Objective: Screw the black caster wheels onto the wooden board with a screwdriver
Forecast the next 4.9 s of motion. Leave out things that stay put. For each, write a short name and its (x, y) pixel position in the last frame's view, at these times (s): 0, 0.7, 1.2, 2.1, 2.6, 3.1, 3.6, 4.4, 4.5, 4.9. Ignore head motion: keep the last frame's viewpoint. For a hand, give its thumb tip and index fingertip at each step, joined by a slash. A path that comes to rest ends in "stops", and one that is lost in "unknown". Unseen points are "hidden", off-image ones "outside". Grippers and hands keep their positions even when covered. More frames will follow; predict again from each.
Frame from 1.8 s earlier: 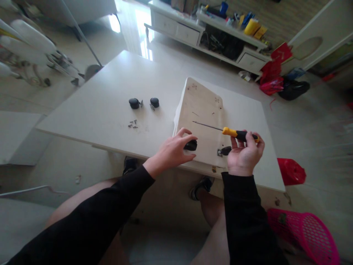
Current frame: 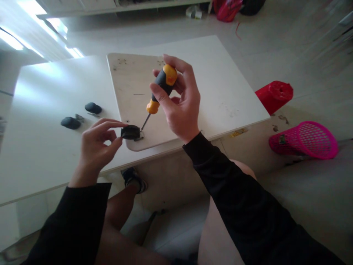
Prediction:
yellow and black screwdriver: (160, 90) (150, 95) (140, 96) (138, 94) (137, 98) (138, 97) (138, 94) (138, 93) (138, 94) (134, 94)
right hand: (151, 84)/(161, 61) (139, 95)/(144, 62) (145, 75)/(131, 65) (150, 79)/(132, 68) (146, 82)/(133, 73) (129, 90)/(133, 77) (140, 88)/(136, 74) (126, 96)/(129, 71) (125, 96)/(129, 72) (124, 98)/(127, 67)

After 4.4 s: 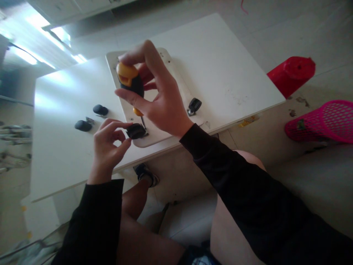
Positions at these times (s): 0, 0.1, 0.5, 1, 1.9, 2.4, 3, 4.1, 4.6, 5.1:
yellow and black screwdriver: (132, 88) (132, 89) (129, 89) (128, 89) (125, 90) (172, 68) (181, 102) (194, 122) (202, 117) (209, 108)
pale wooden board: (151, 95) (151, 95) (151, 95) (151, 95) (151, 95) (151, 95) (136, 91) (175, 81) (177, 82) (165, 96)
black caster wheel: (136, 131) (136, 131) (136, 131) (136, 131) (136, 131) (137, 131) (137, 131) (217, 100) (223, 95) (220, 74)
left hand: (135, 136)/(133, 127) (134, 135)/(133, 126) (134, 136)/(133, 127) (134, 137)/(133, 126) (134, 137)/(133, 126) (126, 128)/(125, 123) (134, 128)/(132, 127) (160, 106)/(155, 101) (155, 104)/(154, 104) unknown
right hand: (120, 92)/(119, 65) (118, 93)/(119, 67) (119, 95)/(117, 62) (114, 90)/(121, 61) (110, 104)/(119, 59) (168, 43)/(177, 32) (175, 103)/(174, 94) (195, 124)/(190, 121) (204, 119)/(199, 116) (208, 111)/(207, 108)

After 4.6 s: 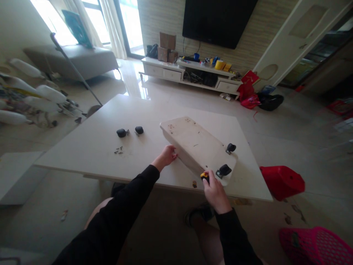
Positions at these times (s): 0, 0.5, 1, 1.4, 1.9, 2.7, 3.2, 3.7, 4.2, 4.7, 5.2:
yellow and black screwdriver: (205, 177) (212, 173) (185, 168) (164, 159) (171, 160) (176, 155) (180, 144) (180, 147) (178, 147) (178, 148) (181, 147)
pale wooden board: (199, 146) (187, 149) (181, 148) stops
black caster wheel: (224, 171) (226, 157) stops
small metal screw: hidden hidden hidden hidden hidden (116, 158) (142, 146) (150, 151) (149, 150) (149, 150) (151, 145)
right hand: (205, 179)/(202, 175) (210, 175)/(210, 172) (187, 154)/(190, 148) (168, 146)/(172, 142) (175, 147)/(177, 143) (183, 142)/(184, 141) (191, 140)/(195, 143) (190, 143)/(194, 145) (189, 143)/(192, 145) (189, 142)/(192, 145) (192, 142)/(193, 145)

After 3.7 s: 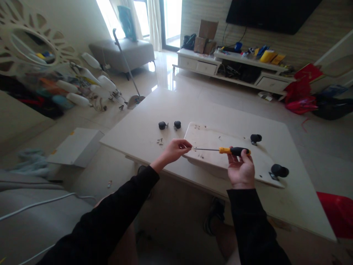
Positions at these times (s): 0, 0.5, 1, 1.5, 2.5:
left hand: (191, 149)/(192, 148) (191, 149)/(192, 149) (191, 149)/(192, 149) (187, 141)/(187, 137) (178, 131)/(178, 123)

